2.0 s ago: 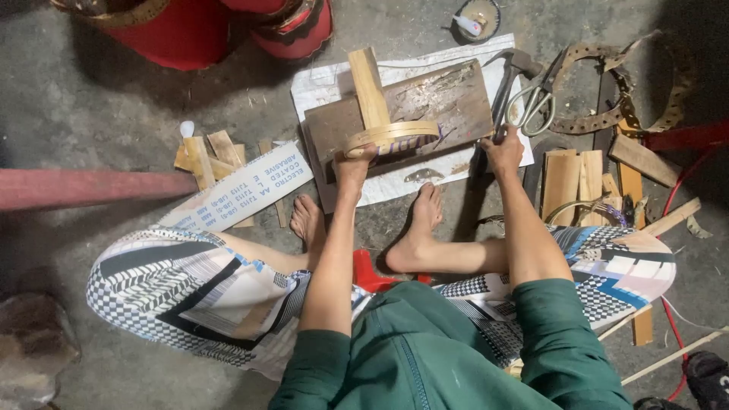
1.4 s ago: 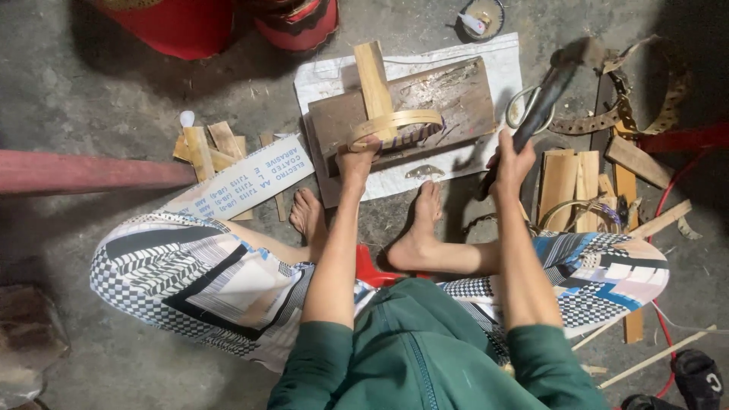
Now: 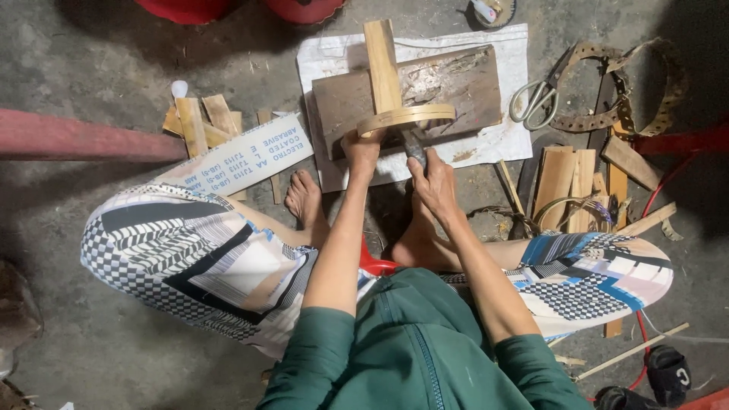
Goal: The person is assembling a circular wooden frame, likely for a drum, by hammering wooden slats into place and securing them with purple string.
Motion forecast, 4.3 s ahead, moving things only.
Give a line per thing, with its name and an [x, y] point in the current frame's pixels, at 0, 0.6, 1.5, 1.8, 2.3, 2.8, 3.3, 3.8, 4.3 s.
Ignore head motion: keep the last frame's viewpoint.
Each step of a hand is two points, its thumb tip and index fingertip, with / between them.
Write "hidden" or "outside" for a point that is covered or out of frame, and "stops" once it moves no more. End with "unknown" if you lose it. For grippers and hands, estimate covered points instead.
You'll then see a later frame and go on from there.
claw hammer with dark handle: [415, 146] [420, 154] [447, 153] [451, 150] [441, 153] [443, 145] [466, 130] [470, 135] [476, 138]
pale bamboo hoop with attached wooden slat: [401, 114] [396, 119] [381, 87] [371, 85] [357, 76] [357, 73] [367, 61] [365, 61] [383, 67]
left hand: [371, 120]/[375, 129] [373, 128]/[367, 130] [372, 122]/[370, 121] [367, 116]/[370, 117] [371, 112]/[364, 112] [370, 107]/[361, 97] [379, 104]/[374, 88] [380, 103]/[377, 89] [395, 107]/[391, 89]
right hand: [408, 158]/[418, 166] [418, 171]/[430, 177] [445, 170]/[454, 173] [450, 170]/[461, 176] [439, 172]/[452, 177] [439, 158]/[453, 164] [456, 134]/[473, 134] [458, 134]/[482, 124] [436, 115]/[432, 105]

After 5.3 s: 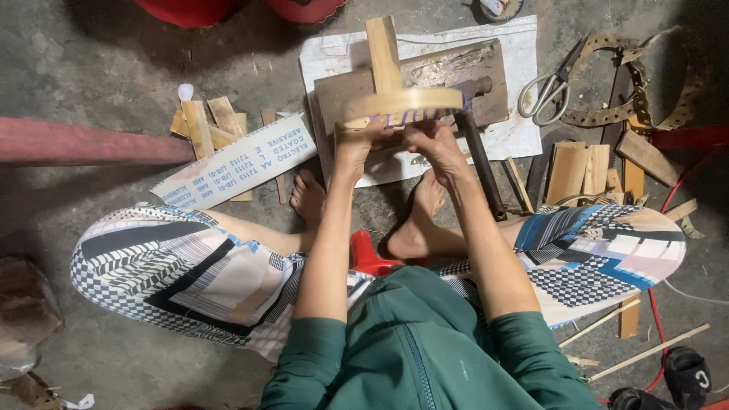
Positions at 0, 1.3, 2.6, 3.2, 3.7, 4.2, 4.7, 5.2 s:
claw hammer with dark handle: [475, 142] [475, 142] [497, 162] [440, 149] [422, 137] [426, 140] [430, 139] [426, 135]
pale bamboo hoop with attached wooden slat: [400, 102] [407, 124] [406, 124] [404, 118] [408, 121] [411, 125] [411, 121] [414, 119]
left hand: [391, 121]/[386, 117] [400, 138]/[388, 118] [399, 140]/[389, 121] [403, 136]/[389, 120] [396, 137]/[388, 118] stops
right hand: [401, 136]/[404, 124] [403, 140]/[414, 126] [493, 152]/[487, 149] [428, 160]/[424, 171] [409, 137]/[410, 144] [419, 142]/[422, 155] [418, 133]/[421, 145] [420, 138]/[421, 149]

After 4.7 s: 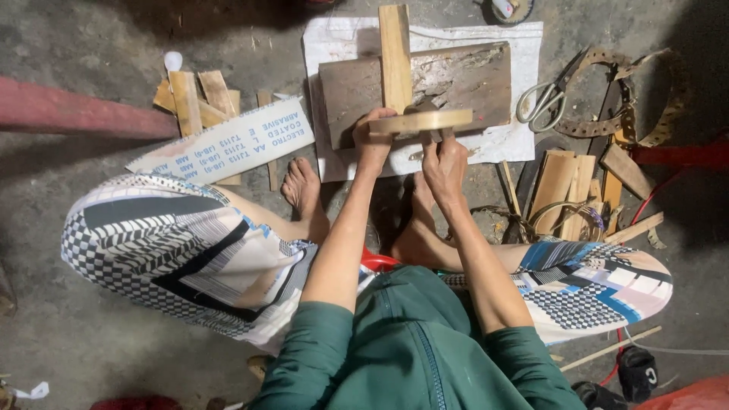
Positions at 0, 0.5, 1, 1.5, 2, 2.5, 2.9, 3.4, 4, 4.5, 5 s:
claw hammer with dark handle: [435, 136] [431, 131] [433, 131] [433, 133] [434, 128] [432, 132] [427, 130] [495, 141] [503, 145] [497, 172] [515, 177]
pale bamboo hoop with attached wooden slat: [416, 116] [418, 114] [414, 114] [415, 115] [414, 110] [415, 112] [415, 109] [408, 100] [402, 91] [382, 33] [466, 27]
left hand: [396, 127]/[394, 111] [396, 125]/[394, 111] [392, 123]/[386, 112] [391, 124]/[388, 112] [390, 121]/[385, 112] [386, 117]/[385, 114] [387, 114]/[382, 115] [385, 119]/[374, 111] [389, 113]/[380, 110] [395, 86]/[395, 79] [439, 82]/[441, 106]
right hand: [428, 129]/[428, 141] [428, 133]/[426, 145] [428, 127]/[427, 131] [427, 141]/[422, 148] [425, 127]/[424, 141] [422, 140]/[417, 148] [417, 132]/[415, 142] [484, 140]/[477, 167] [507, 148]/[514, 152] [503, 135]/[522, 137] [475, 105]/[462, 97]

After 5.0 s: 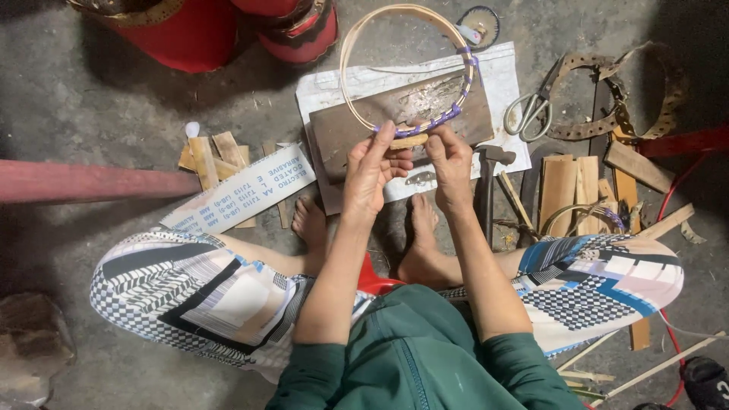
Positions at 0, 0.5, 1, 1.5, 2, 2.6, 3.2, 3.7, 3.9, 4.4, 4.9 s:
pale bamboo hoop with attached wooden slat: [407, 73] [423, 86] [433, 79] [378, 122] [360, 117] [357, 133] [350, 129] [355, 132] [348, 132] [339, 137] [336, 132]
green-edged bamboo hoop with purple string: [583, 227] [583, 227] [583, 227] [583, 227] [583, 227] [580, 236] [593, 168] [626, 82] [607, 47] [523, 76] [510, 61]
left hand: [389, 122]/[401, 140] [404, 130]/[410, 151] [424, 139]/[413, 133] [388, 158]/[379, 148] [359, 145]/[341, 137] [353, 146]/[345, 137] [344, 144]/[340, 138] [356, 144]/[349, 121] [348, 143]/[343, 120] [340, 141]/[340, 121] [339, 135]/[341, 115]
right hand: [429, 135]/[420, 129] [439, 140]/[433, 145] [426, 145]/[433, 131] [464, 236]/[462, 218] [628, 237]/[622, 227] [563, 230]/[567, 233] [635, 195]/[632, 195] [712, 121]/[686, 126] [704, 79]/[676, 92] [612, 102]/[582, 107] [595, 88]/[574, 97]

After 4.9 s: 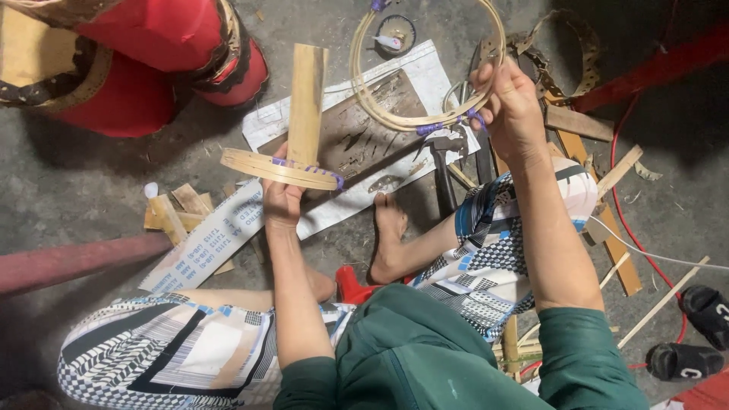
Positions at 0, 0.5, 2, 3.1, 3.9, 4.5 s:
pale bamboo hoop with attached wooden slat: [286, 161] [329, 160] [330, 168] [344, 181] [352, 182] [351, 182]
green-edged bamboo hoop with purple string: [428, 59] [372, 64] [388, 60] [333, 83] [333, 76] [338, 75]
left hand: [289, 163]/[288, 144] [330, 170]/[325, 151] [325, 181]/[316, 168] [319, 212]/[296, 194] [333, 130]/[325, 118] [331, 107]/[326, 101]
right hand: [495, 66]/[482, 78] [410, 84]/[407, 80] [402, 93]/[407, 92] [367, 101]/[367, 95] [365, 91]/[365, 85] [363, 101]/[367, 89]

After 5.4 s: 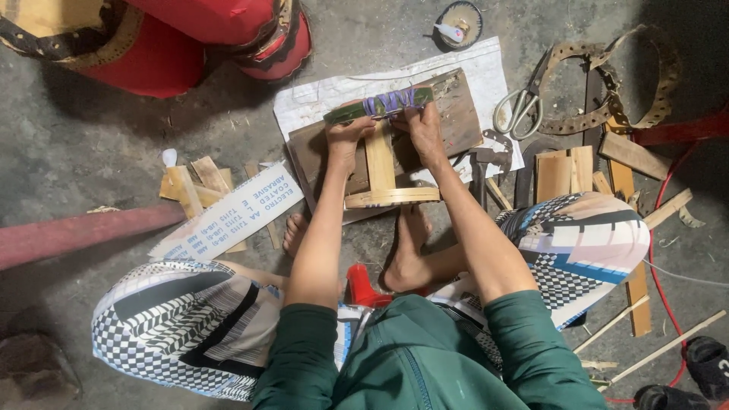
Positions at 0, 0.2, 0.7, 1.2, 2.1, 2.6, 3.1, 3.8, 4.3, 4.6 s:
claw hammer with dark handle: [480, 180] [480, 180] [480, 180] [480, 180] [480, 180] [488, 194] [499, 168] [396, 133] [382, 122] [389, 121]
left hand: [374, 121]/[364, 112] [367, 127]/[361, 118] [369, 121]/[360, 111] [367, 122]/[358, 112] [372, 117]/[367, 115] [368, 115]/[363, 112] [368, 114]/[361, 110] [369, 105]/[362, 100] stops
right hand: [410, 106]/[410, 94] [407, 109]/[407, 94] [411, 108]/[409, 100] [411, 104]/[408, 97] [493, 128]/[497, 122] [473, 196]/[483, 194] [484, 167]/[492, 175] [404, 141]/[416, 136] [398, 132]/[410, 129] [401, 133]/[413, 129]

